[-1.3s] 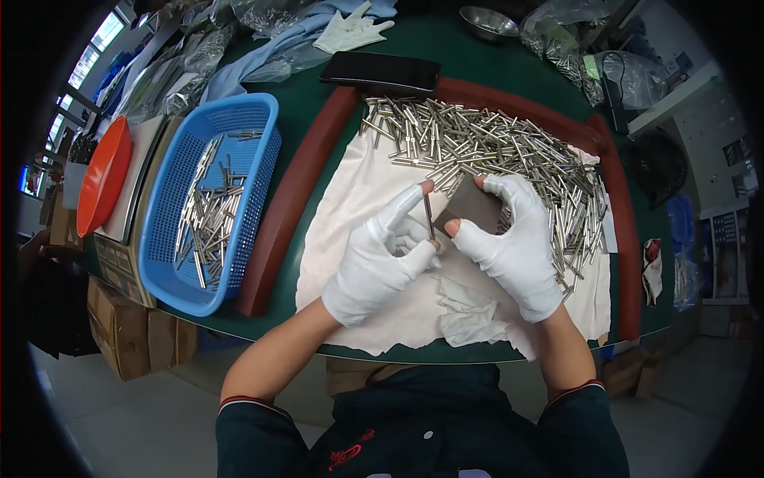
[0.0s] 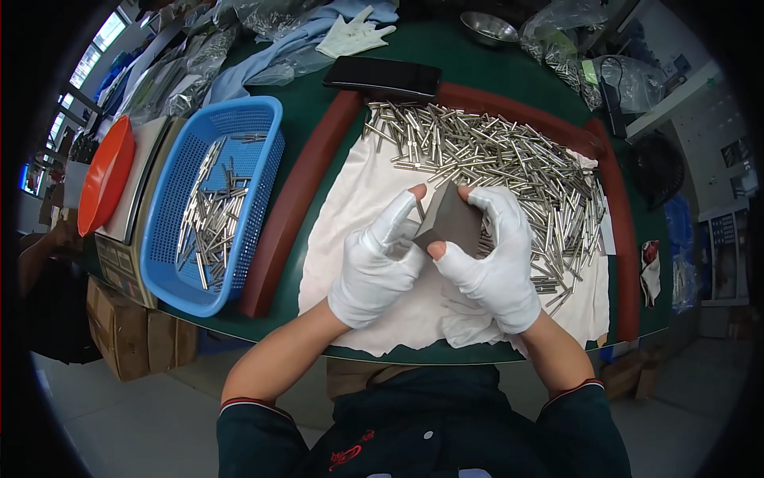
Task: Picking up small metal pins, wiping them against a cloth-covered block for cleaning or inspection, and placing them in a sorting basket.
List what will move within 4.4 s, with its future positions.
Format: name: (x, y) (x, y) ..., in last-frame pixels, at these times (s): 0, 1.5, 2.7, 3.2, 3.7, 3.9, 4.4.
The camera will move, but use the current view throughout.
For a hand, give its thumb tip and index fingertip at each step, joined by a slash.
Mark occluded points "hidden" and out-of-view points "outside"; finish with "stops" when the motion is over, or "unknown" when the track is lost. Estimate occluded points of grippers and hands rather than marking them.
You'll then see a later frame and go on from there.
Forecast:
dark gray sanding block: (450, 222) (460, 217) (453, 219) (480, 199) (467, 271) (468, 271) (451, 287)
small metal pin: (421, 214) (431, 218) (423, 208) (429, 213) (425, 222) (425, 220) (413, 196)
left hand: (419, 244)/(413, 180) (420, 246)/(429, 188) (426, 241)/(411, 182) (427, 249)/(424, 184) (411, 248)/(417, 208) (407, 245)/(414, 224) (382, 188)/(386, 185)
right hand: (426, 251)/(464, 198) (438, 241)/(467, 196) (430, 237)/(460, 196) (460, 208)/(488, 181) (459, 305)/(446, 202) (457, 304)/(450, 198) (449, 320)/(440, 206)

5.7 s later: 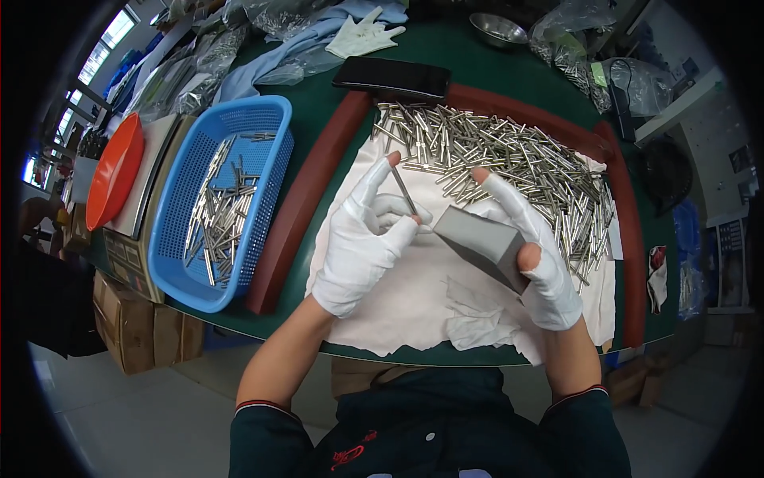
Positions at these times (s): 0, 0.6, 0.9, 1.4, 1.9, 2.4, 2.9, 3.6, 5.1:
dark gray sanding block: (482, 246) (460, 226) (466, 220) (461, 229) (472, 213) (463, 222) (468, 215) (479, 212) (480, 214)
small metal pin: (405, 191) hidden hidden hidden (437, 228) (434, 215) stops
left hand: (408, 224)/(387, 158) (420, 248)/(439, 186) (418, 240)/(440, 193) (423, 244)/(436, 198) (428, 247)/(438, 197) (428, 247)/(432, 188) (421, 244)/(438, 192) (429, 242)/(426, 182) (431, 242)/(422, 183)
right hand: (536, 251)/(474, 175) (436, 262)/(472, 189) (439, 259)/(474, 192) (437, 263)/(469, 201) (450, 236)/(479, 192) (442, 245)/(468, 196) (444, 243)/(475, 190) (457, 224)/(482, 187) (462, 224)/(483, 187)

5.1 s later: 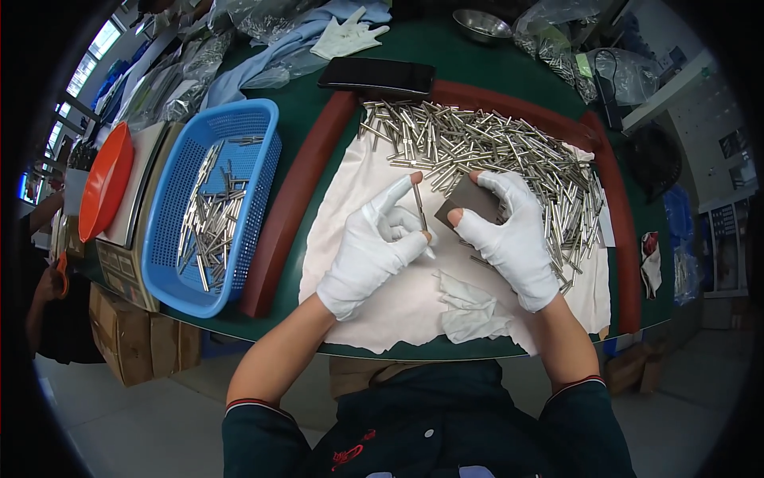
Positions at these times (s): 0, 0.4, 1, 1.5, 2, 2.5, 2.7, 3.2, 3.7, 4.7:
dark gray sanding block: (469, 207) (455, 216) (460, 210) (472, 203) (452, 218) (457, 217) (476, 203) (460, 205) (453, 217) (509, 185)
small metal pin: (421, 208) (424, 211) (428, 215) (423, 212) (425, 210) (430, 211) (424, 212) (423, 207) (424, 211) (410, 197)
left hand: (421, 237)/(410, 178) (421, 243)/(420, 181) (424, 245)/(428, 186) (422, 243)/(412, 185) (420, 244)/(422, 183) (421, 242)/(427, 185) (422, 242)/(415, 181) (424, 239)/(416, 177) (414, 240)/(420, 184) (415, 229)/(402, 167)
right hand: (451, 217)/(471, 180) (432, 233)/(456, 193) (444, 226)/(464, 187) (453, 210)/(475, 179) (435, 226)/(455, 194) (436, 235)/(462, 196) (456, 212)/(483, 183) (437, 225)/(465, 177) (428, 242)/(457, 191) (481, 230)/(509, 177)

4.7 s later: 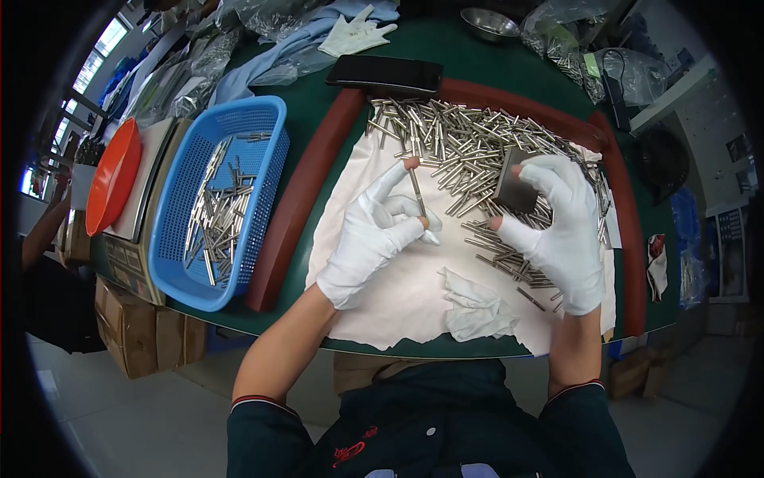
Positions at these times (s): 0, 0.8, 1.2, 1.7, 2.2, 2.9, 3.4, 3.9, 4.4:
small metal pin: (418, 194) (439, 226) (449, 244) hidden hidden hidden hidden hidden hidden
crumpled white rag: (476, 310) (452, 252) (462, 258) (447, 251) (459, 241) (490, 249) (482, 291) (485, 293) (495, 305)
left hand: (423, 225)/(410, 163) (433, 256)/(465, 201) (437, 280)/(460, 215) (446, 259)/(468, 207) (450, 267)/(476, 201) (461, 278)/(483, 219) (347, 253)/(341, 167) (215, 223)/(231, 176) (201, 216)/(215, 183)
right hand: (489, 227)/(517, 175) (447, 243)/(450, 236) (460, 234)/(450, 234) (447, 240)/(443, 241) (462, 242)/(467, 238) (486, 244)/(475, 213) (477, 260)/(481, 258) (487, 301)/(490, 279) (541, 220)/(549, 197)

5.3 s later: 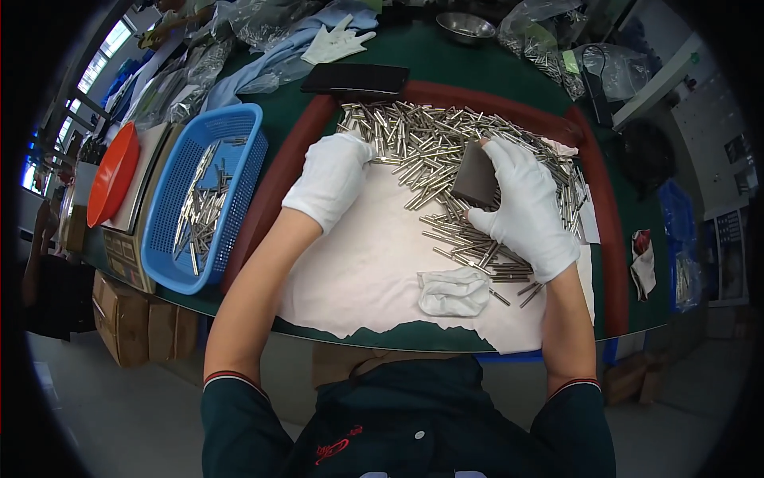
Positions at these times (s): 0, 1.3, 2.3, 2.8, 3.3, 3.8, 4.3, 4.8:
dark gray sanding block: (476, 176) (471, 160) (413, 194) (399, 207) (401, 207) (410, 202) (426, 196) (409, 208)
small metal pin: hidden (360, 162) (379, 191) (380, 191) (380, 195) (380, 199) (381, 204) (390, 198)
left hand: (352, 167)/(359, 159) (364, 184)/(364, 153) (382, 219)/(374, 163) (372, 228)/(372, 163) (368, 221)/(373, 171) (374, 224)/(374, 174) (382, 228)/(374, 173) (385, 230)/(389, 171)
right hand: (474, 206)/(485, 143) (469, 183)/(497, 122) (412, 232)/(441, 149) (402, 246)/(409, 182) (399, 246)/(411, 182) (405, 234)/(421, 173) (415, 217)/(435, 173) (407, 236)/(415, 185)

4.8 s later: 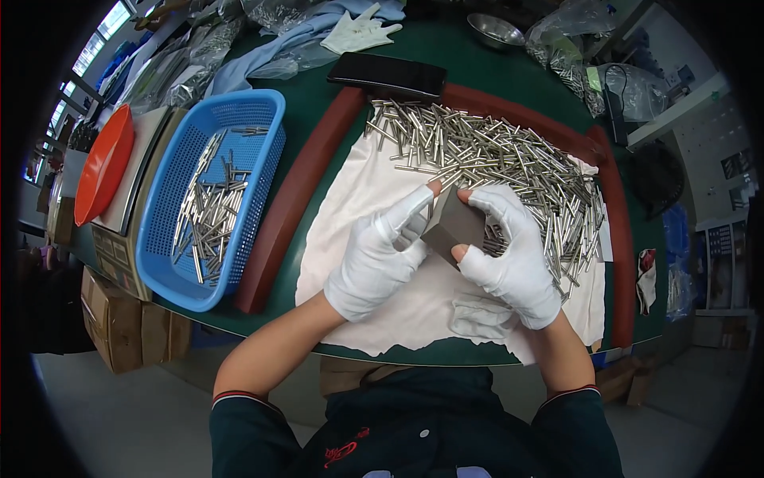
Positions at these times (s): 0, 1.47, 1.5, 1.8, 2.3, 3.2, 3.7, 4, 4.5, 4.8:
dark gray sanding block: (455, 226) (456, 226) (461, 220) (458, 224) (471, 213) (465, 220) (474, 216) (478, 210) (460, 224) (461, 223)
right hand: (452, 256)/(461, 201) (453, 242)/(469, 199) (453, 240)/(470, 199) (452, 248)/(466, 203) (463, 226)/(480, 193) (458, 238)/(474, 198) (467, 232)/(483, 193) (470, 226)/(488, 190) (458, 246)/(467, 202) (459, 241)/(471, 200)

